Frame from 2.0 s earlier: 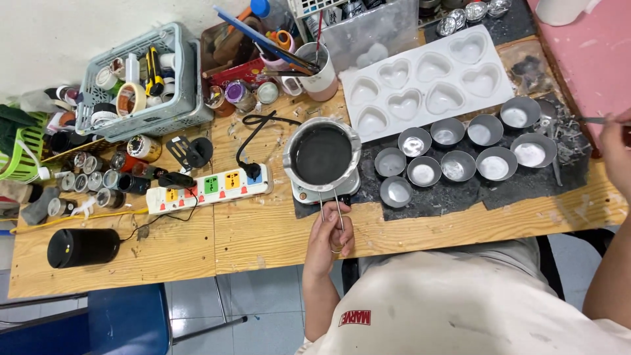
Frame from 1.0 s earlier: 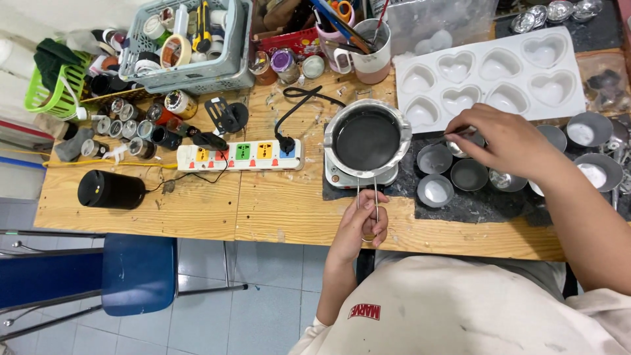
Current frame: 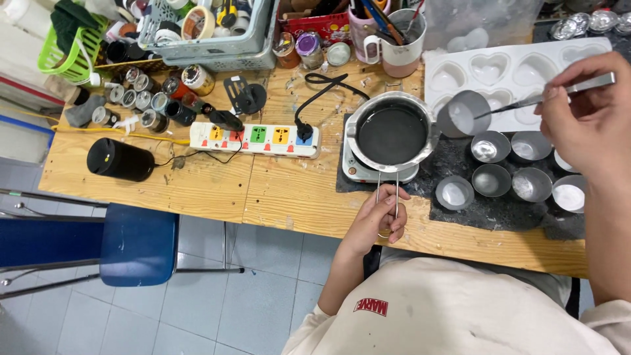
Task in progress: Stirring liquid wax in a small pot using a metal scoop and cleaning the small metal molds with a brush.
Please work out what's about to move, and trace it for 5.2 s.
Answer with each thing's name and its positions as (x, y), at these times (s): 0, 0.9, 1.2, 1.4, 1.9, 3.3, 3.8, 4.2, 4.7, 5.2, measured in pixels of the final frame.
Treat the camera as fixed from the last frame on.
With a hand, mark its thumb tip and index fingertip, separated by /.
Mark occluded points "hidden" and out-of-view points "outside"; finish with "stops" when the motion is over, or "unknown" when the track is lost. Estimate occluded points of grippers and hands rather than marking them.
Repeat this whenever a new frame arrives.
metal tweezers: (544, 97) (427, 114) (457, 117) (492, 123) (516, 176) (531, 176) (505, 154) (444, 136) (423, 134) (430, 132)
small round metal mold: (463, 114) (399, 126) (403, 126) (404, 126) (404, 126) (404, 126) (404, 126) (403, 130) (398, 131) (403, 134)
left hand: (393, 196)/(405, 199) (395, 195)/(407, 198) (392, 194)/(407, 197) (394, 195)/(407, 199) (387, 192)/(404, 194) (387, 186)/(403, 186) (391, 193)/(405, 193) (393, 192)/(407, 195) stops
right hand: (549, 88)/(568, 80) (424, 116)/(426, 105) (459, 117)/(464, 103) (498, 128)/(502, 115) (520, 183)/(521, 172) (531, 185)/(533, 172) (514, 162)/(519, 153) (439, 149)/(437, 133) (420, 145)/(419, 133) (427, 144)/(425, 131)

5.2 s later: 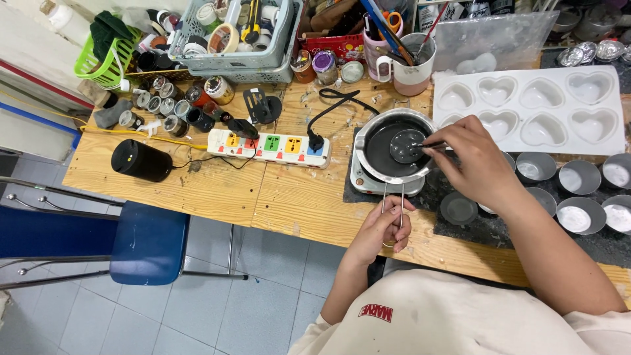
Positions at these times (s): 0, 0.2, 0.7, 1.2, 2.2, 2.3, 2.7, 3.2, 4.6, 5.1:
metal tweezers: (432, 146) (434, 147) (430, 145) (416, 152) (436, 148) (438, 148) (433, 152) (418, 155) (441, 140) (419, 153)
small round metal mold: (407, 147) (407, 148) (406, 146) (404, 151) (409, 156) (409, 157) (399, 160) (394, 160) (407, 142) (402, 140)
right hand: (429, 157)/(428, 144) (432, 157)/(432, 145) (426, 157)/(428, 144) (416, 160)/(422, 151) (433, 153)/(441, 140) (434, 153)/(443, 139) (434, 156)/(442, 143) (417, 165)/(418, 153) (440, 148)/(440, 131) (416, 159)/(414, 152)

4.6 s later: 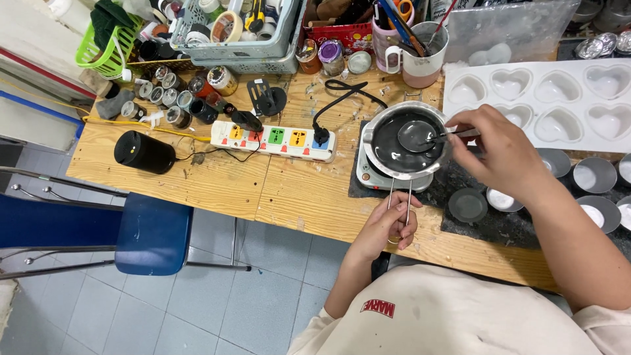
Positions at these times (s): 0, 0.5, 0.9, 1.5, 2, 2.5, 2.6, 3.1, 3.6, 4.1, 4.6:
metal tweezers: (454, 134) (429, 148) (406, 146) (401, 120) (435, 131) (413, 150) (404, 148) (401, 136) (433, 140) (396, 139) (407, 132)
small round metal mold: (416, 136) (411, 134) (406, 130) (412, 139) (409, 133) (402, 133) (400, 132) (395, 140) (397, 141) (401, 135) (406, 142)
right hand: (451, 143)/(452, 125) (426, 155)/(425, 147) (402, 156)/(401, 147) (399, 124)/(402, 116) (436, 133)/(440, 127) (413, 158)/(407, 148) (406, 156)/(397, 147) (404, 141)/(398, 133) (432, 147)/(435, 141) (396, 146)/(391, 139) (413, 144)/(402, 136)

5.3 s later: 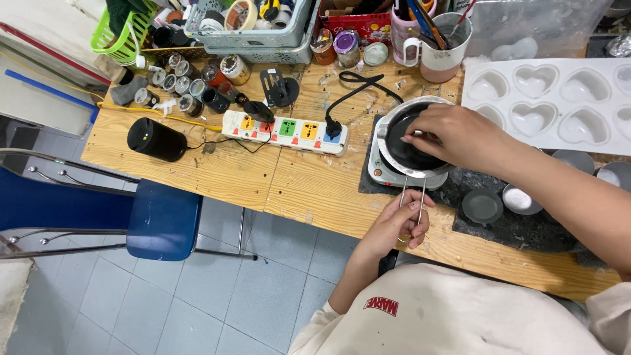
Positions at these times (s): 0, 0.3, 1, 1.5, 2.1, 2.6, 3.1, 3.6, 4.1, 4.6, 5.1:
metal tweezers: (414, 135) (404, 121) (448, 117) (426, 118) (416, 125) (444, 147) (419, 131) (434, 114) (465, 106) (439, 135) (437, 135)
small round metal mold: (426, 145) (430, 146) (428, 146) (406, 141) (420, 151) (425, 132) (416, 142) (423, 141) stops
right hand: (408, 143)/(411, 135) (403, 127)/(404, 119) (444, 125)/(448, 119) (430, 130)/(425, 120) (419, 131)/(414, 125) (442, 156)/(442, 149) (422, 137)/(414, 132) (434, 116)/(429, 111) (461, 106)/(461, 102) (435, 144)/(437, 135) (432, 144)/(433, 135)

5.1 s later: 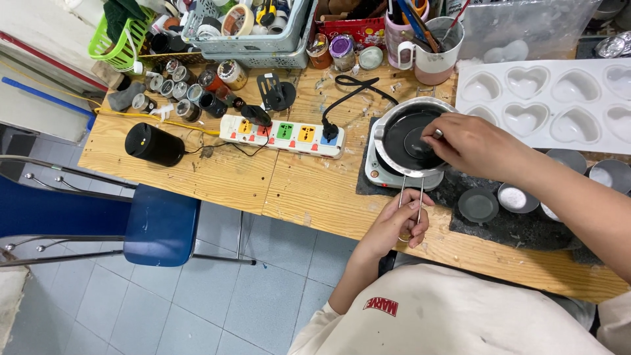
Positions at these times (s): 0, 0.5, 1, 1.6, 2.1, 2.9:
metal tweezers: (434, 135) (458, 122) (478, 103) (484, 98) (486, 94) (465, 127)
small round metal mold: (421, 144) (434, 137) (431, 133) (432, 130) stops
right hand: (429, 145)/(430, 136) (455, 125)/(455, 117) (482, 92)/(479, 92) (488, 88)/(490, 90) (493, 77)/(487, 81) (461, 132)/(461, 128)

